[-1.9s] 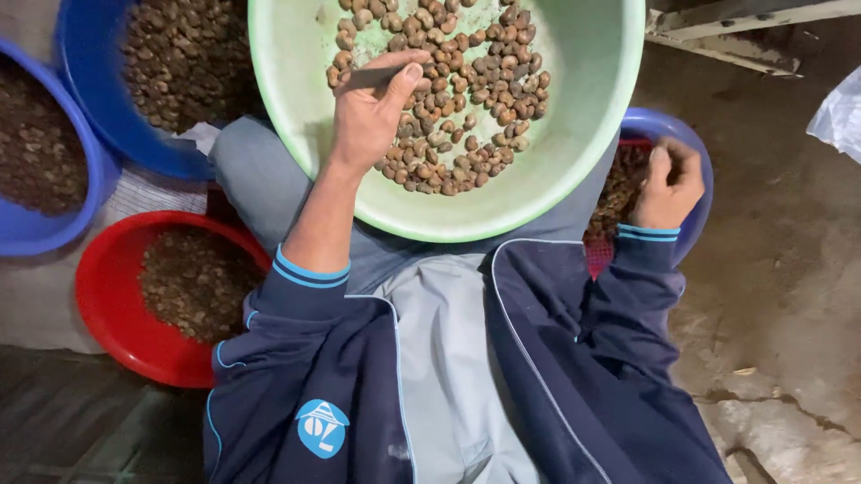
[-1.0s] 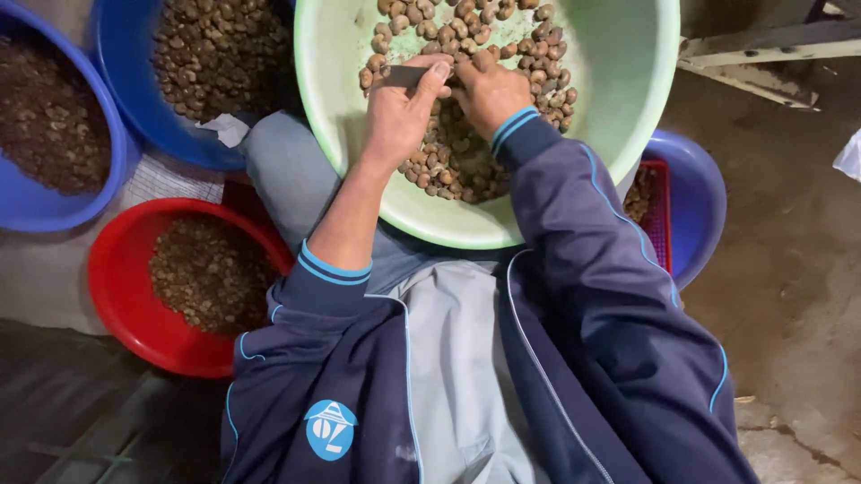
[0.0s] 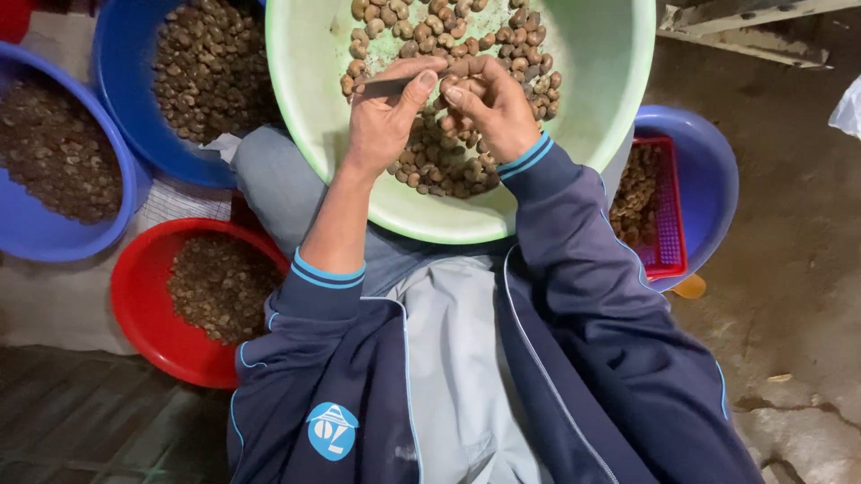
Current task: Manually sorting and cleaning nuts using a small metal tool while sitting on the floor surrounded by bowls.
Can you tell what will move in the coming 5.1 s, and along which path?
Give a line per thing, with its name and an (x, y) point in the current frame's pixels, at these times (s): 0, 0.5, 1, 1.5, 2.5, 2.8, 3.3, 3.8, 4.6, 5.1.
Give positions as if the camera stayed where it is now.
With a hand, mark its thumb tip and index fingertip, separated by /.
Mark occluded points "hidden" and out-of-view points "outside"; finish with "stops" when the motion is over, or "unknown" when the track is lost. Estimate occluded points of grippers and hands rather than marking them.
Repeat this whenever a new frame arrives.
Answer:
brown cashew nut: (449, 85) (453, 83) (458, 78) (461, 75) (460, 81) (470, 81) (468, 76) (462, 81) (460, 79) (461, 86)
left hand: (431, 80)/(440, 65) (437, 88)/(448, 74) (435, 85)/(443, 65) (439, 90)/(449, 69) (443, 91)/(451, 74) (443, 88)/(451, 71) (443, 90)/(451, 74) (443, 91)/(449, 71) (429, 81)/(440, 65) (446, 94)/(454, 75)
right hand: (453, 94)/(453, 72) (453, 96)/(456, 59) (462, 90)/(463, 56) (470, 85)/(463, 53) (462, 99)/(466, 66) (462, 97)/(478, 70) (471, 82)/(477, 68) (476, 84)/(462, 69) (472, 89)/(464, 78) (467, 92)/(471, 82)

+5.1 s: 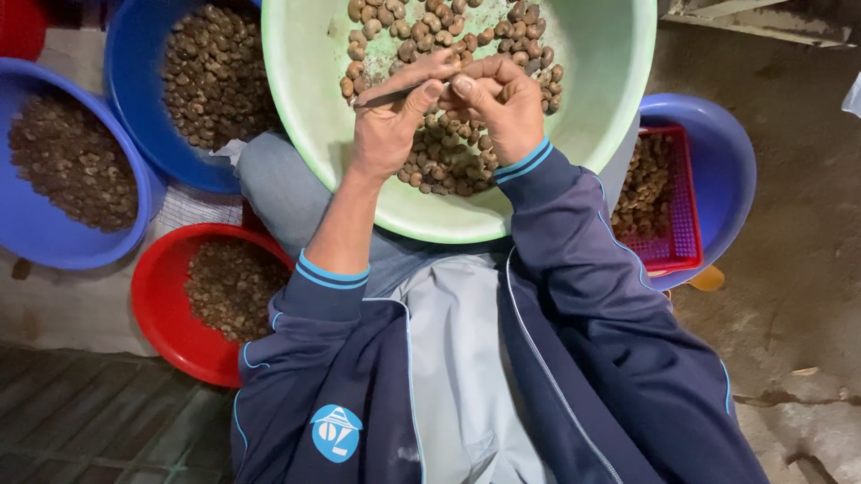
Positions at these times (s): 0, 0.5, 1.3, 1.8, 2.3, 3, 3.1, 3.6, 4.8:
small dark metal knife: (396, 95) (377, 77) (352, 87) (333, 85) (336, 88) (390, 101) (389, 101) (386, 100) (377, 97)
brown cashew nut: (455, 81) (677, 119) hidden hidden hidden hidden hidden hidden hidden
left hand: (439, 90)/(445, 70) (411, 66)/(417, 46) (385, 72)/(387, 52) (360, 67)/(361, 46) (359, 67)/(364, 45) (430, 89)/(436, 74) (429, 90)/(436, 73) (424, 91)/(433, 75) (412, 84)/(416, 69)
right hand: (462, 86)/(465, 76) (669, 131)/(683, 129) (649, 66)/(667, 32) (406, 21)/outside (380, 74)/(387, 64) (441, 92)/(433, 75) (440, 95)/(434, 75) (438, 95)/(438, 72) (441, 93)/(436, 79)

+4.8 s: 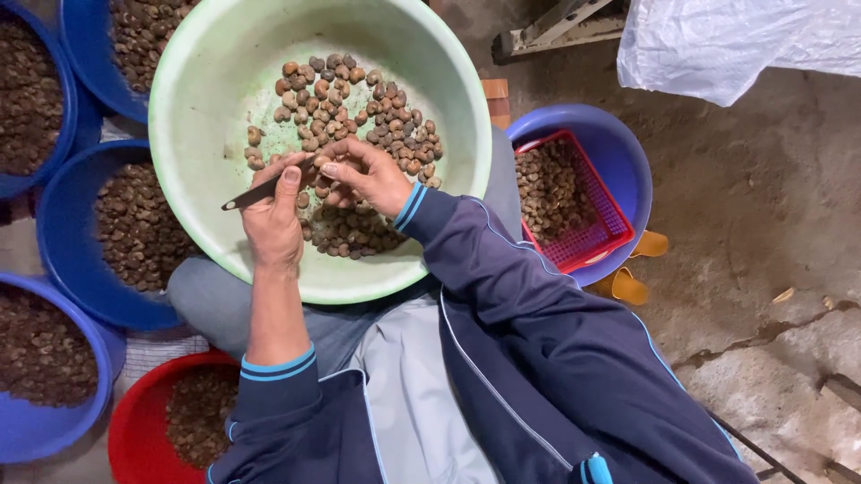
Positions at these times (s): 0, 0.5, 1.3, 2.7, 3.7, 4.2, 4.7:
left hand: (292, 169)/(293, 155) (299, 170)/(303, 159) (317, 172)/(320, 159) (286, 166)/(282, 152) (275, 162)/(280, 149) (293, 163)/(294, 150) (289, 167)/(292, 153)
right hand: (326, 166)/(321, 156) (328, 168)/(321, 147) (333, 171)/(322, 141) (566, 166)/(578, 148) (333, 156)/(330, 151) (319, 163)/(320, 153) (317, 162)/(319, 152)

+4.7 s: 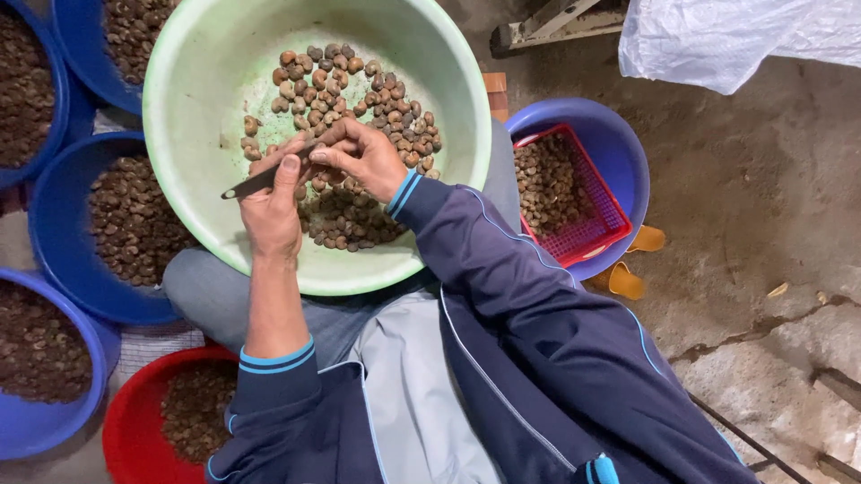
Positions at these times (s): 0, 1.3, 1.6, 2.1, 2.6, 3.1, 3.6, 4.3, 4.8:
brown cashew nut: (318, 148) (320, 154) (321, 153) (320, 142) (322, 145) (498, 101) hidden hidden hidden
right hand: (317, 155)/(319, 144) (324, 167)/(323, 143) (325, 163)/(324, 147) (329, 155)/(325, 146) (338, 147)/(323, 150) (503, 116)/(495, 104) (559, 128)/(566, 111) (383, 142)/(376, 125) (348, 143)/(345, 134)

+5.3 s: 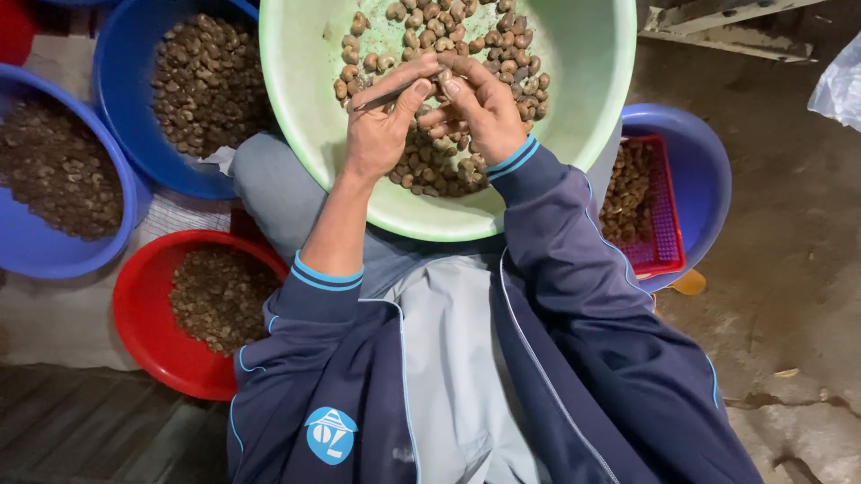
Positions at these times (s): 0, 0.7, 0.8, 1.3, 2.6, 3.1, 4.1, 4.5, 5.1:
small dark metal knife: (391, 94) (386, 94) (389, 96) (385, 96) (390, 94) (376, 87) (366, 88) (359, 84) (373, 88)
brown cashew nut: (444, 77) (443, 81) (442, 83) (443, 81) (449, 79) (612, 78) hidden hidden hidden
left hand: (428, 90)/(435, 68) (420, 90)/(427, 69) (423, 91)/(430, 71) (421, 89)/(427, 68) (431, 94)/(440, 74) (409, 79)/(416, 61) (399, 78)/(404, 61) (390, 72)/(392, 55) (400, 79)/(404, 64)
right hand: (450, 85)/(439, 58) (443, 99)/(448, 66) (442, 99)/(448, 67) (442, 98)/(450, 78) (449, 102)/(456, 63) (599, 103)/(621, 62) (501, 8)/(511, 1) (421, 42)/(403, 4) (465, 96)/(461, 86)

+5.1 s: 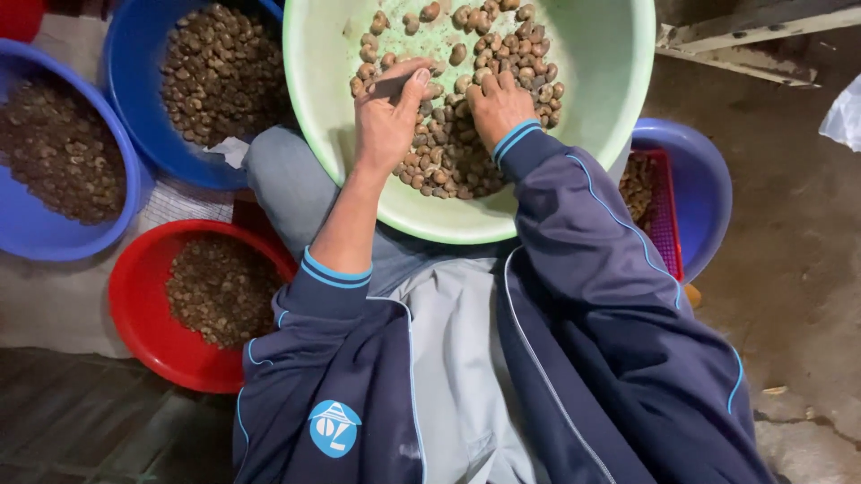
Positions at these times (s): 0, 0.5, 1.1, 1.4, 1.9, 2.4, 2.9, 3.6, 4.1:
small dark metal knife: (396, 86) (407, 89) (411, 95) (410, 94) (407, 94) (412, 93) (415, 99) stops
left hand: (423, 79)/(428, 65) (440, 84)/(446, 68) (452, 96)/(461, 79) (444, 89)/(456, 73) (442, 89)/(452, 68) (448, 93)/(458, 75) (451, 99)/(460, 79) (449, 94)/(460, 81) (454, 99)/(465, 83)
right hand: (481, 100)/(477, 90) (475, 83)/(468, 56) (473, 95)/(471, 72) (469, 99)/(473, 71) (471, 96)/(476, 71) (480, 91)/(475, 70) (493, 84)/(479, 71) (478, 94)/(490, 75) (470, 100)/(485, 74)

